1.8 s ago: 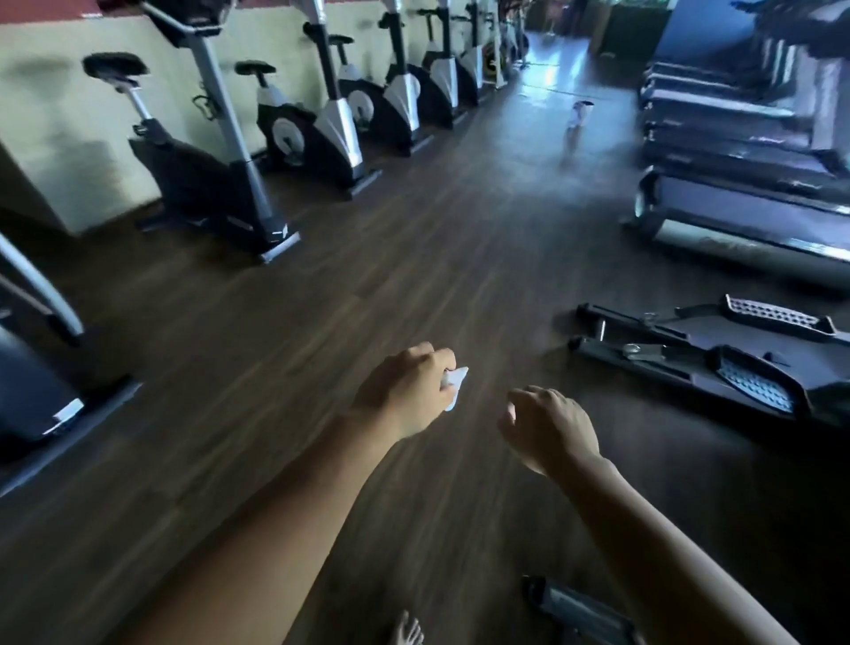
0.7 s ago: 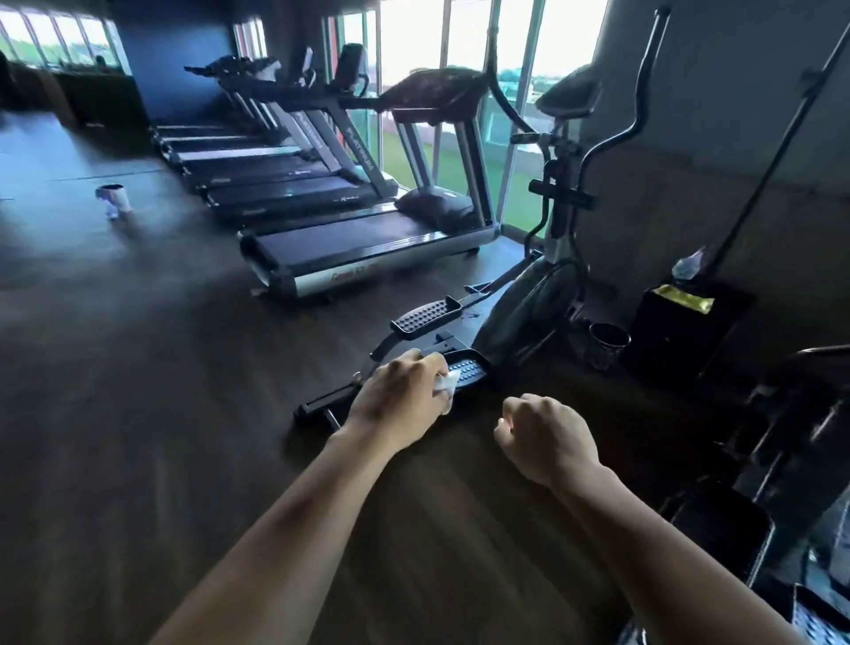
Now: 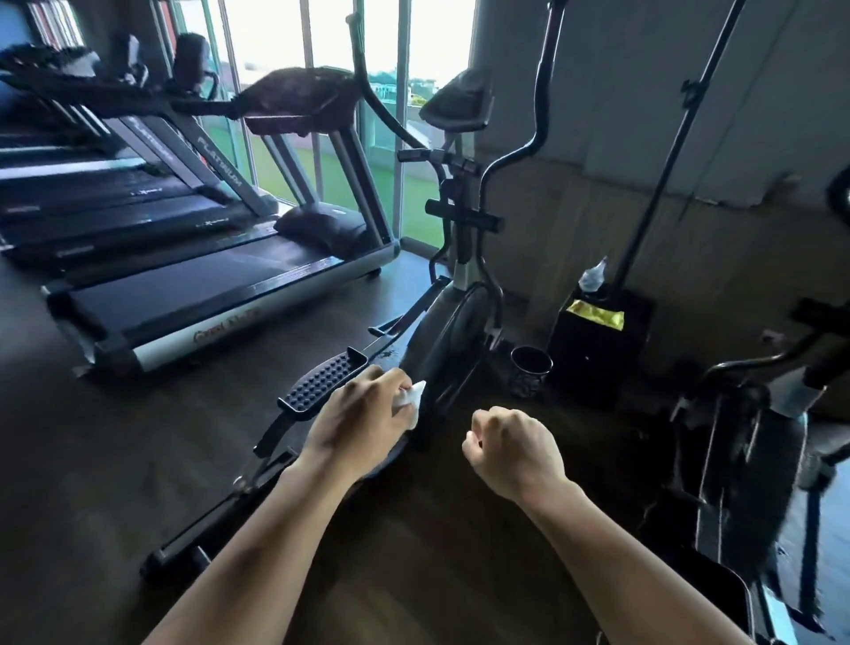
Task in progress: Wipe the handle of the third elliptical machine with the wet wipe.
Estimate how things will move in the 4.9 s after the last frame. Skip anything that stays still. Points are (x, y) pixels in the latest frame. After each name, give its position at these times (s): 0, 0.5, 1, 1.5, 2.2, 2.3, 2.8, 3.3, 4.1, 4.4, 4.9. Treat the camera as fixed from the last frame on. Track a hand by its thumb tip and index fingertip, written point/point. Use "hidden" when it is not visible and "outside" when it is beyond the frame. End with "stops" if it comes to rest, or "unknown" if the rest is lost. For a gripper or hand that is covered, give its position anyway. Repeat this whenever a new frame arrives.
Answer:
white wet wipe: (410, 400) (444, 267) (477, 226) (477, 184) (461, 158) (469, 159) (471, 164) (458, 159) (458, 165) (469, 164) (472, 161)
left hand: (413, 404)/(409, 387) (447, 265)/(446, 260) (480, 224)/(479, 220) (483, 184)/(478, 181) (463, 156)/(463, 154) (470, 165)/(470, 159) (471, 172)/(469, 162) (461, 159)/(458, 157) (461, 161)/(458, 164) (471, 167)/(467, 164) (473, 162)/(474, 160)
right hand: (466, 426)/(476, 432) (467, 281)/(474, 291) (495, 234)/(498, 242) (494, 188)/(496, 195) (481, 165)/(479, 160) stops

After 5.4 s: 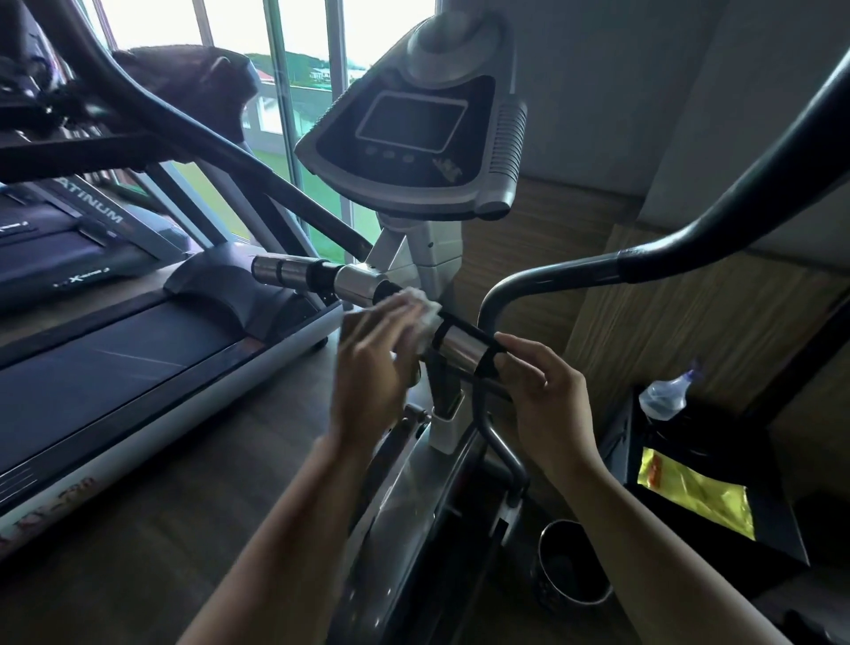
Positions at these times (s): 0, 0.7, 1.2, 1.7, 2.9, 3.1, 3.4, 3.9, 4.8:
white wet wipe: (421, 317) (280, 278) (276, 265) (253, 271) (261, 264) (290, 274) (295, 282) (307, 317) (817, 618)
left hand: (419, 323)/(426, 303) (280, 264)/(283, 255) (278, 269)/(285, 258) (250, 266)/(249, 254) (261, 255)/(255, 255) (296, 261)/(294, 257) (295, 274)/(295, 272) (295, 304)/(300, 301) (831, 601)/(810, 581)
right hand: (500, 362)/(495, 339) (362, 289)/(371, 277) (317, 282)/(339, 279) (311, 278)/(332, 275) (313, 275)/(330, 269) (313, 274)/(329, 268) (315, 271)/(329, 264) (383, 300)/(380, 307) outside

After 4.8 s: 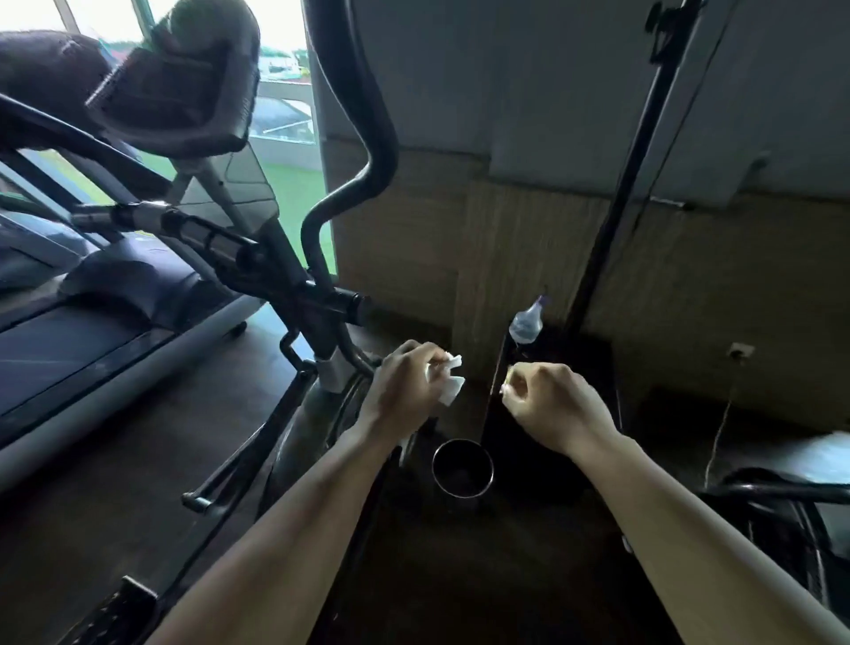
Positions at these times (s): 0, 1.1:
white wet wipe: (448, 380) (502, 383)
left hand: (450, 366)/(449, 361) (494, 363)/(494, 372)
right hand: (503, 383)/(512, 396) (540, 364)/(543, 372)

